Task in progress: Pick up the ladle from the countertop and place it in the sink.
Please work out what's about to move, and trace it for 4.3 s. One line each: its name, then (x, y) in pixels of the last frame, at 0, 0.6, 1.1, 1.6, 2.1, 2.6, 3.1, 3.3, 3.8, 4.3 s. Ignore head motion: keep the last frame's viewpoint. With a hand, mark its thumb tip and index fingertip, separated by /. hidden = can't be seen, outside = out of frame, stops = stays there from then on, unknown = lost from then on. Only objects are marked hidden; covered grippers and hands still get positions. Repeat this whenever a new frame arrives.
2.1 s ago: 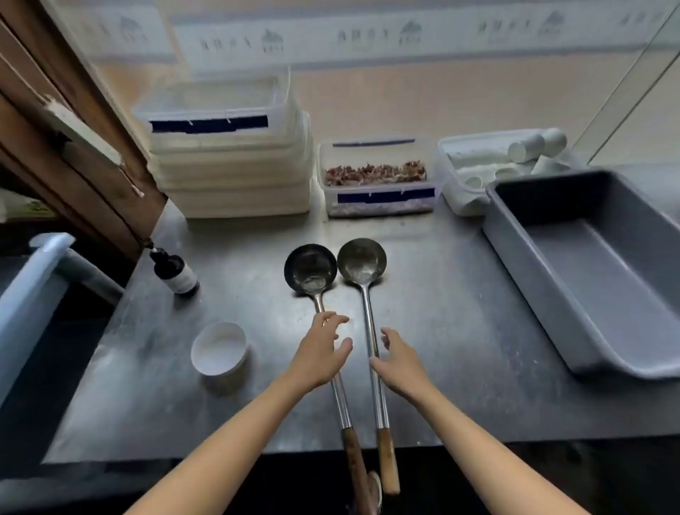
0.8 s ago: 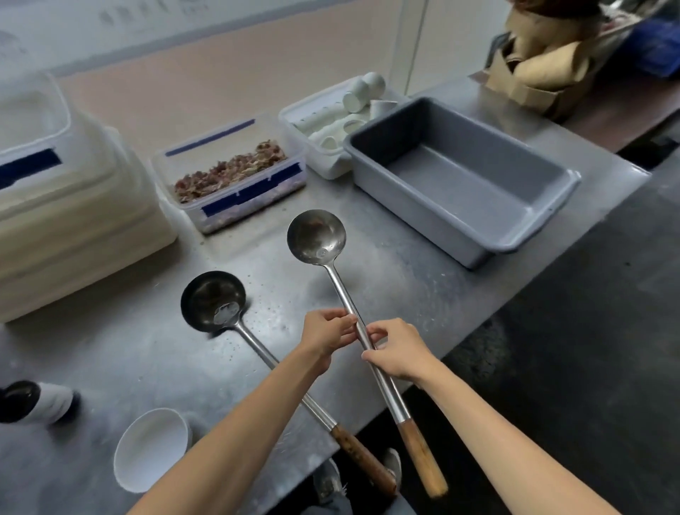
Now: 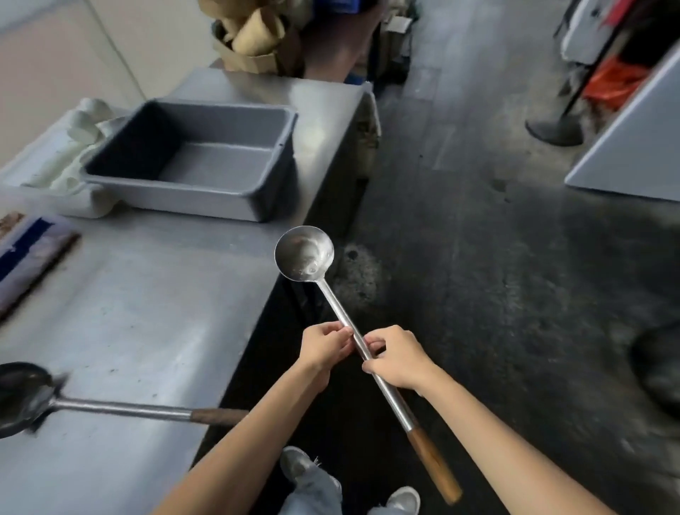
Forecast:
shiny steel ladle with light wooden handle: (361, 345) (616, 411) outside outside outside outside outside outside outside outside
left hand: (351, 331)/(356, 331) (603, 388)/(611, 395) outside outside outside outside outside outside outside outside
right hand: (365, 369)/(356, 352) (620, 439)/(610, 417) outside outside outside outside outside outside outside outside

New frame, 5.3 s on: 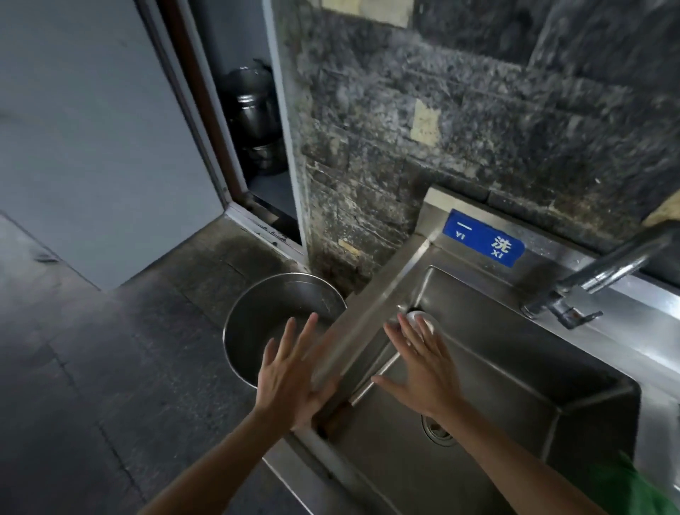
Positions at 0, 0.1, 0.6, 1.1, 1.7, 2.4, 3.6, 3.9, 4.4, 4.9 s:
left hand: (339, 377)/(332, 328) (307, 391)/(296, 341) outside unknown
right hand: (372, 377)/(388, 324) (345, 388)/(359, 328) outside/(68, 485) outside unknown

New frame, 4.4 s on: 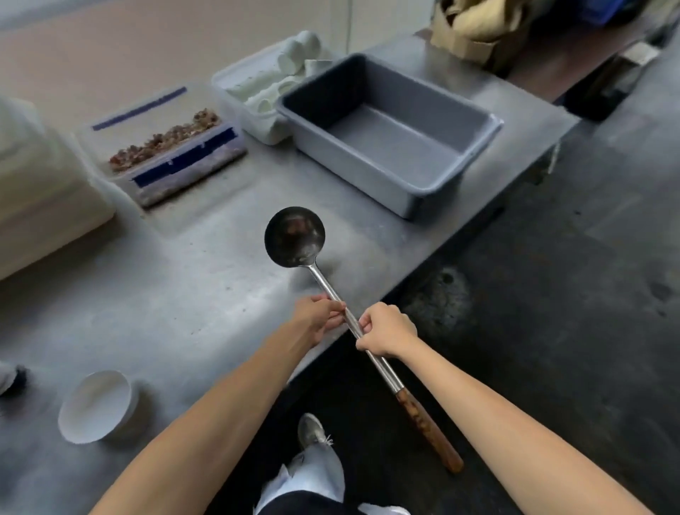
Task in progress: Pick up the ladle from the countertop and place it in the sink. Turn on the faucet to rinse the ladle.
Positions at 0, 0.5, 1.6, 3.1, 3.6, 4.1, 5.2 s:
dark-bowled ladle with brown wooden handle: (354, 327) (540, 445) outside hidden hidden hidden hidden
left hand: (345, 311)/(339, 302) (519, 407)/(519, 401) outside unknown
right hand: (359, 346)/(359, 335) (534, 464)/(533, 437) outside unknown

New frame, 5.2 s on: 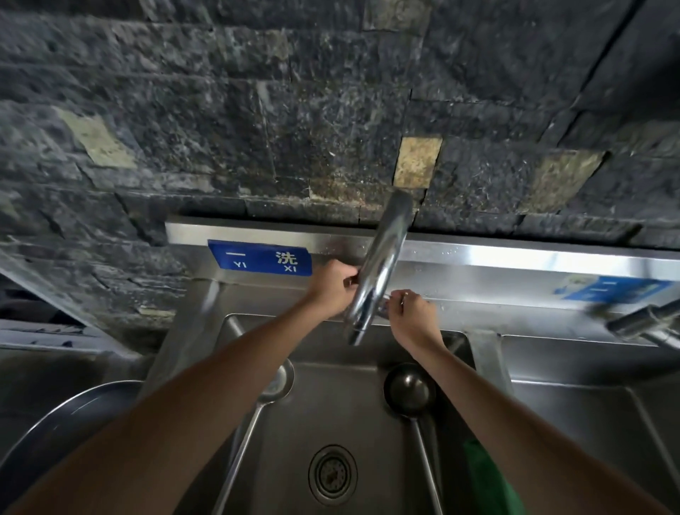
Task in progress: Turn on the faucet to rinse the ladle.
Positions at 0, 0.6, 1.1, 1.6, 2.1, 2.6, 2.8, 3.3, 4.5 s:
dark-bowled ladle with brown wooden handle: (427, 467) (427, 467) (427, 467) (427, 467) (427, 467) (427, 467) (427, 467) (427, 467) (414, 496)
left hand: (358, 291)/(355, 284) (366, 290)/(360, 286) (360, 290)/(354, 285) (359, 311)/(360, 293) (353, 295)/(363, 292) (353, 296)/(361, 299) (357, 299)/(365, 294) (367, 349)/(354, 308) (392, 465)/(399, 469)
right hand: (397, 294)/(392, 312) (402, 298)/(391, 317) (402, 298)/(393, 314) (398, 318)/(405, 310) (401, 301)/(395, 306) (401, 301)/(395, 314) (401, 302)/(396, 314) (402, 367)/(413, 353) (401, 493)/(389, 496)

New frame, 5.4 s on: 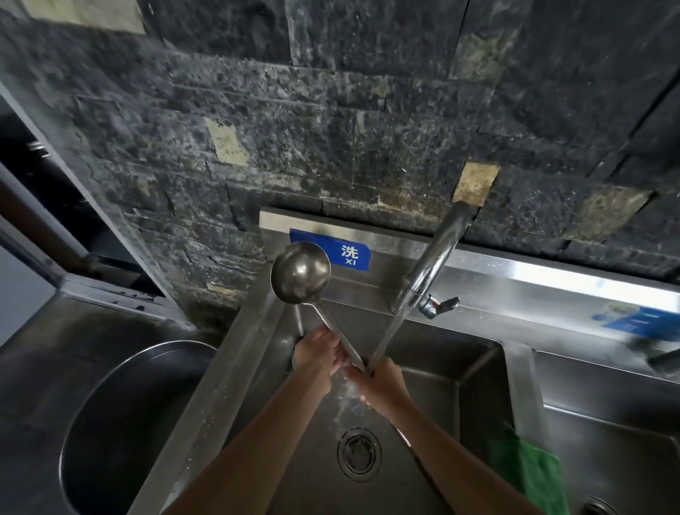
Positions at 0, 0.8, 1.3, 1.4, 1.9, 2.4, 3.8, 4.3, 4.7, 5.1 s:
dark-bowled ladle with brown wooden handle: (367, 372) (364, 376) (387, 419) (398, 426) (480, 480) (499, 469) (418, 486) (417, 460) (389, 425) (380, 394)
left hand: (339, 336)/(340, 331) (326, 328)/(326, 325) (367, 405)/(368, 403) (367, 416)/(372, 419) (341, 452)/(350, 417) (349, 425)/(358, 411) (362, 376)/(361, 390) (344, 368)/(322, 381) (354, 376)/(369, 386) (337, 325)/(347, 335)
right hand: (347, 370)/(354, 385) (340, 372)/(354, 380) (362, 400)/(367, 412) (374, 411)/(380, 422) (408, 453)/(414, 459) (424, 441)/(434, 450) (387, 459)/(379, 426) (378, 436)/(369, 410) (349, 394)/(347, 391) (361, 403)/(376, 420)

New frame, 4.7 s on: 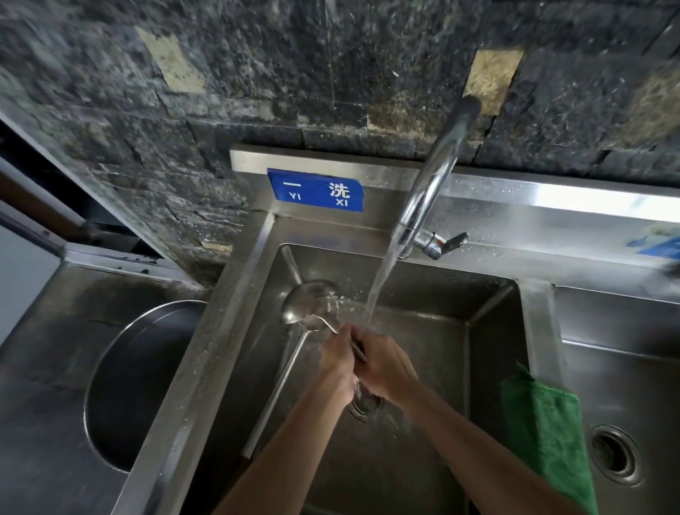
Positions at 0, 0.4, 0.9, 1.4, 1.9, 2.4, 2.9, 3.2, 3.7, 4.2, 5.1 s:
dark-bowled ladle with brown wooden handle: (382, 382) (376, 352) (373, 351) (405, 389) (452, 439) (433, 446) (450, 448) (462, 457) (469, 443) (470, 437) (455, 422)
left hand: (352, 326)/(369, 336) (328, 275)/(340, 284) (321, 279)/(330, 290) (373, 322)/(385, 338) (429, 381)/(434, 385) (358, 350)/(375, 356) (427, 387)/(433, 390) (455, 421)/(468, 407) (457, 401)/(472, 408) (449, 404)/(459, 409) (289, 418)/(270, 380)
right hand: (346, 346)/(345, 343) (361, 353)/(377, 370) (343, 337)/(355, 352) (385, 375)/(389, 369) (433, 426)/(430, 411) (404, 426)/(412, 431) (428, 416)/(426, 419) (453, 420)/(446, 425) (462, 398)/(453, 409) (455, 392)/(463, 390) (305, 402)/(305, 394)

